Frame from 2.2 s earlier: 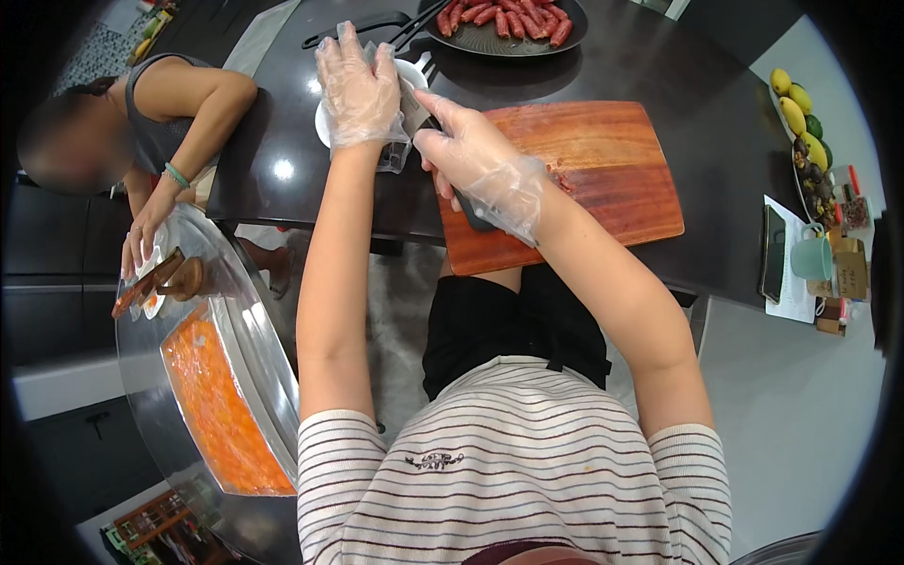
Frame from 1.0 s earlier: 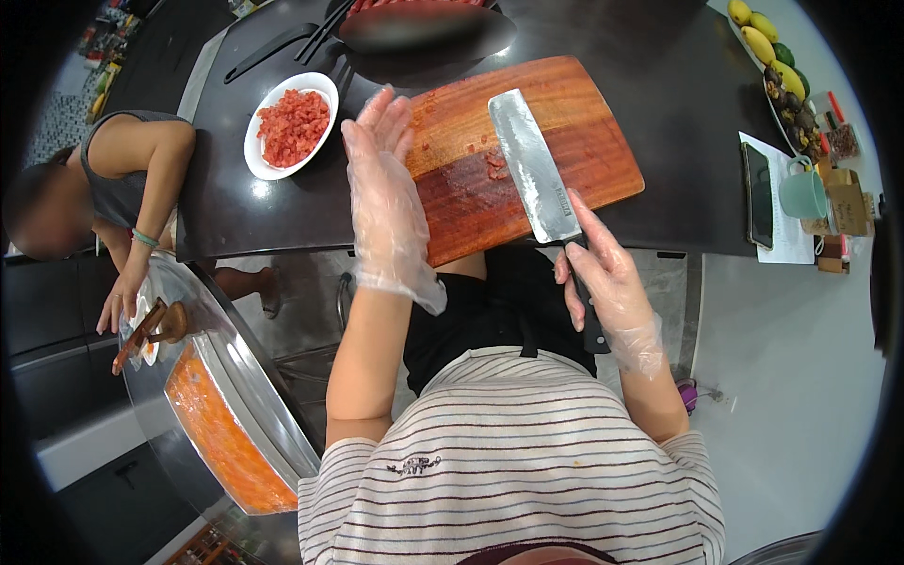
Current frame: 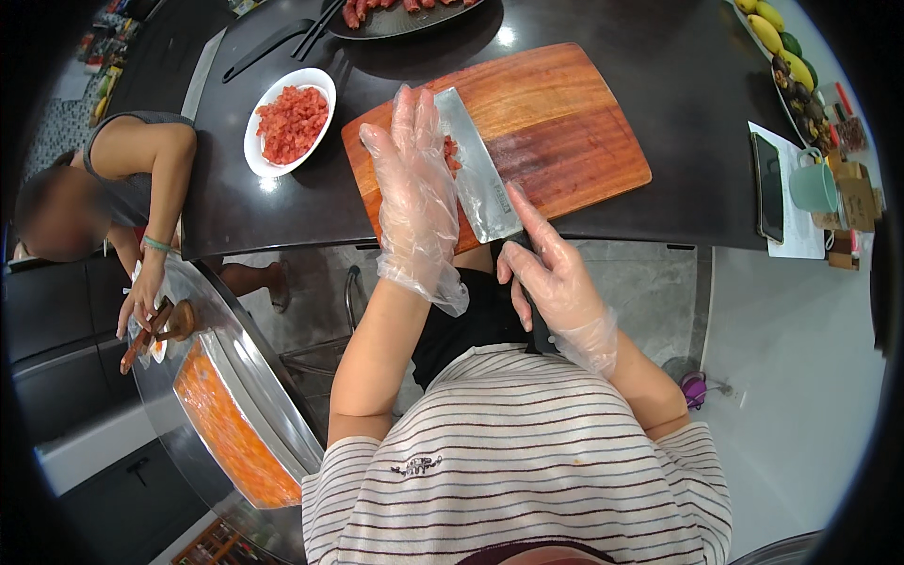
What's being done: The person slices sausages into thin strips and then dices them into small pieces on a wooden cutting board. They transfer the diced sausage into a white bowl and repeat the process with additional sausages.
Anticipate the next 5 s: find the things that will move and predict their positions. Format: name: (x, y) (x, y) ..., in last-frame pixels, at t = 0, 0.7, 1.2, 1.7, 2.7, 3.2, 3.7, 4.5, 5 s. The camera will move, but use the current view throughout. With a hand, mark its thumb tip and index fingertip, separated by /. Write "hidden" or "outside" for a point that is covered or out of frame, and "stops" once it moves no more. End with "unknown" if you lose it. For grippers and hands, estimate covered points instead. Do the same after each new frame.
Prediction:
cleaver knife with black handle: (484, 199) (341, 141) (561, 100) (636, 121) (558, 158) (554, 163) (519, 182) (511, 196) (496, 195)
small bunch of diced sausage: (451, 154) (293, 138) hidden hidden hidden hidden hidden hidden hidden
red sausage: hidden hidden hidden hidden (476, 170) (477, 182) stops
left hand: (356, 125)/(412, 92) (293, 80)/(245, 62) (322, 36)/(313, 28) (408, 3)/outside (462, 189)/(475, 160) (449, 193)/(474, 161) (465, 209)/(477, 179) (467, 229)/(478, 195) (468, 232)/(480, 197)
right hand: (508, 252)/(510, 189) (364, 167)/(365, 118) (600, 138)/(577, 95) (666, 165)/(642, 129) (593, 186)/(596, 186) (589, 194)/(593, 197) (565, 209)/(578, 209) (565, 231)/(581, 224) (556, 230)/(572, 221)

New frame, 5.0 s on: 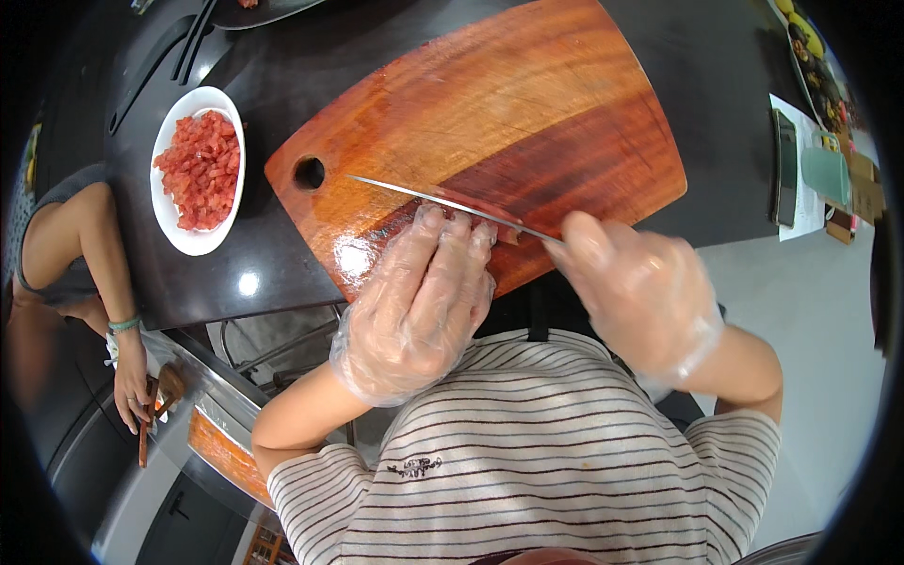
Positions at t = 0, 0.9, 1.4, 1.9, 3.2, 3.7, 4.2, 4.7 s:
cleaver knife with black handle: (492, 218) (524, 231) (511, 226) (497, 223) (522, 228) (520, 231) (509, 231) (590, 166)
red sausage: (473, 209) (474, 216) (475, 214) (479, 215) (469, 219) (468, 219) (468, 221) (499, 172)
left hand: (462, 271)/(474, 232) (467, 276)/(477, 233) (468, 275)/(473, 237) (468, 276)/(474, 238) (467, 280)/(474, 235) (468, 281)/(477, 234) (471, 284)/(475, 239) (449, 285)/(461, 242)
right hand: (572, 259)/(594, 255) (590, 274)/(618, 272) (579, 268)/(608, 267) (555, 258)/(593, 261) (584, 271)/(616, 272) (580, 265)/(614, 268) (571, 269)/(606, 270) (615, 227)/(653, 243)

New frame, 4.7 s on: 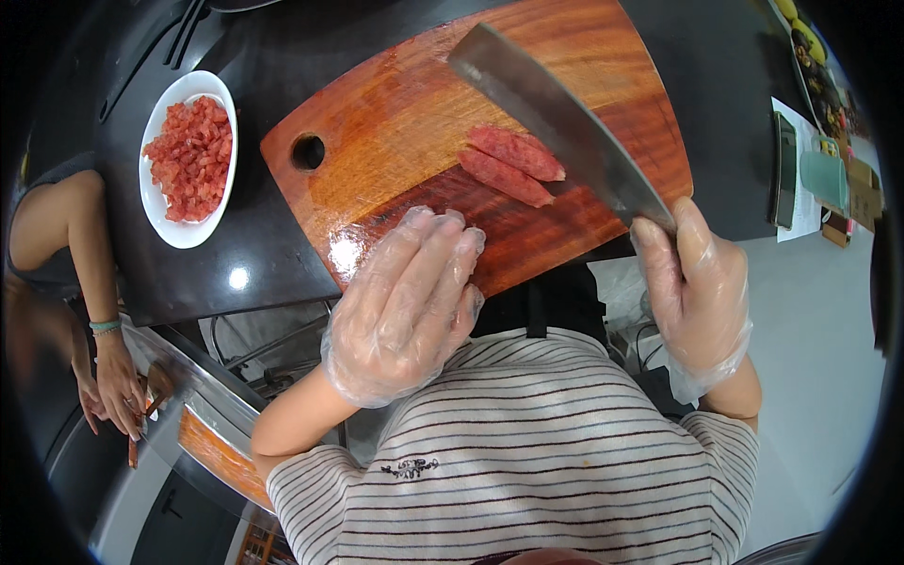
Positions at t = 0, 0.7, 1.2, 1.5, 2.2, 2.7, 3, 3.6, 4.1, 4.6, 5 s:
cleaver knife with black handle: (600, 161) (599, 163) (604, 158) (607, 155) (554, 199) (551, 199) (547, 194) (513, 218) (524, 203) (525, 225) (539, 221)
red sausage: (508, 164) (508, 164) (501, 164) (493, 178) (485, 196) (485, 196) (486, 197) (490, 206) stops
left hand: (450, 281)/(465, 235) (435, 290)/(452, 240) (427, 223)/(465, 195) (450, 232)/(494, 181) (478, 326)/(489, 247) (476, 330)/(489, 248) (493, 323)/(493, 230) (494, 315)/(486, 230) (500, 312)/(492, 228) (498, 314)/(490, 229) (492, 313)/(489, 226)
right hand: (625, 224)/(662, 241) (628, 217)/(659, 235) (633, 214)/(659, 229) (634, 215)/(659, 230) (601, 240)/(633, 248) (598, 240)/(631, 249) (598, 239)/(634, 249) (579, 252)/(614, 252) (585, 245)/(625, 246) (587, 260)/(624, 264) (575, 251)/(612, 247)

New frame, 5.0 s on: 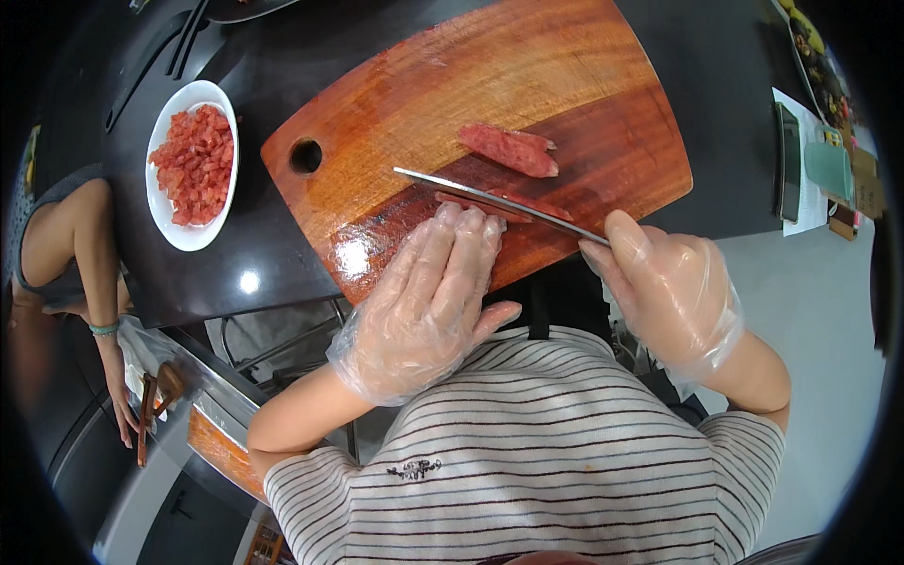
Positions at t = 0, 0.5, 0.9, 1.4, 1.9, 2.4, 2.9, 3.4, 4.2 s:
cleaver knife with black handle: (537, 215) (569, 116) (618, 105) (528, 197) (518, 216) (510, 217) (503, 232) (499, 239) (491, 188)
red sausage: (489, 203) (509, 171) (513, 165) (474, 233) (469, 226) stops
left hand: (494, 308)/(487, 221) (459, 204)/(477, 157) (474, 153)/(485, 126) (433, 264)/(447, 239) (478, 296)/(491, 258) (482, 299)/(499, 251) (459, 293)/(479, 256) (463, 295)/(482, 256) (467, 298)/(483, 250)
right hand: (574, 244)/(612, 239) (606, 166)/(632, 177) (646, 156)/(661, 167) (574, 235)/(608, 235) (572, 254)/(614, 258) (569, 252)/(609, 256) (568, 268)/(606, 269) (563, 272)/(600, 270) (545, 224)/(580, 221)

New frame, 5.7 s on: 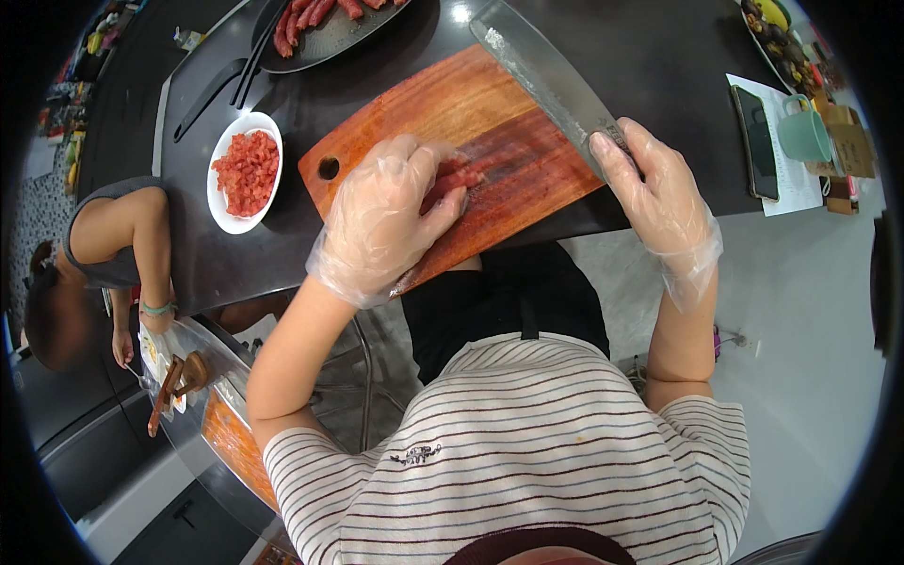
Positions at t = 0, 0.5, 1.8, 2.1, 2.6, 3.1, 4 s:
cleaver knife with black handle: (572, 106) (562, 106) (482, 144) (468, 165) (462, 155) (512, 117) (491, 136)
red sausage: (451, 184) (435, 179) (425, 179) stops
left hand: (455, 198)/(448, 157) (465, 125)/(442, 115) (389, 207)/(381, 186) (383, 207)/(375, 190) (373, 211)/(363, 198) (392, 184)/(375, 174) (439, 191)/(393, 148)
right hand: (592, 141)/(608, 151) (587, 143)/(602, 148) (529, 181)/(552, 184) (514, 189)/(536, 195) (510, 183)/(534, 187) (557, 145)/(581, 153) (538, 173)/(559, 179)

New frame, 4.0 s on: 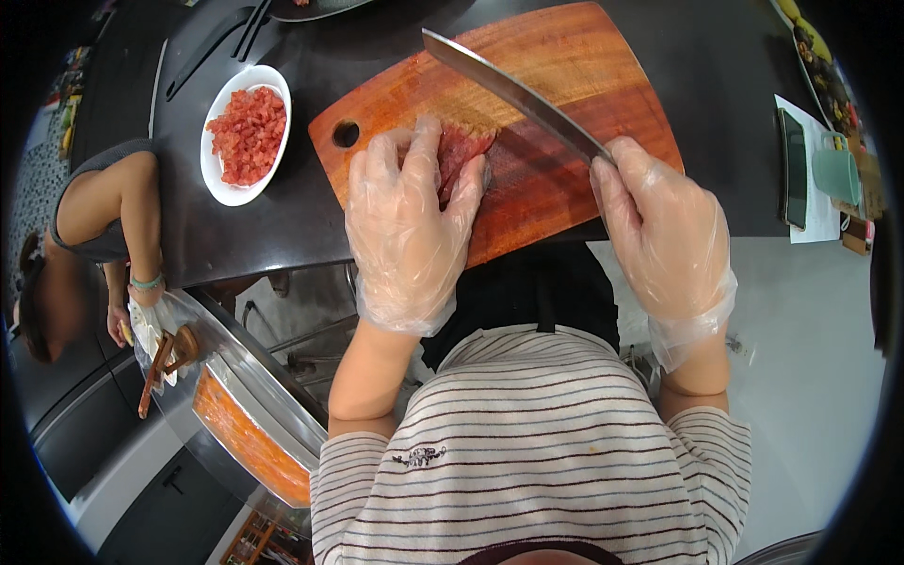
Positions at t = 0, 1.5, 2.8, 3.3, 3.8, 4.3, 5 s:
cleaver knife with black handle: (548, 117) (528, 121) (515, 129) (508, 132) (508, 147) (486, 143) (493, 157)
red sausage: (458, 154) (483, 129) (463, 166) (465, 157) (463, 156) (464, 156) (463, 166)
left hand: (476, 170)/(429, 115) (490, 165)/(448, 126) (473, 187)/(447, 151) (469, 180)/(451, 149) (468, 176)/(453, 149) (466, 180)/(449, 150) (468, 184)/(451, 159)
right hand: (598, 169)/(618, 178) (587, 168)/(579, 143) (571, 169)/(592, 172) (572, 181)/(591, 178) (578, 198)/(590, 192) (544, 186)/(573, 186) (553, 200)/(578, 198)

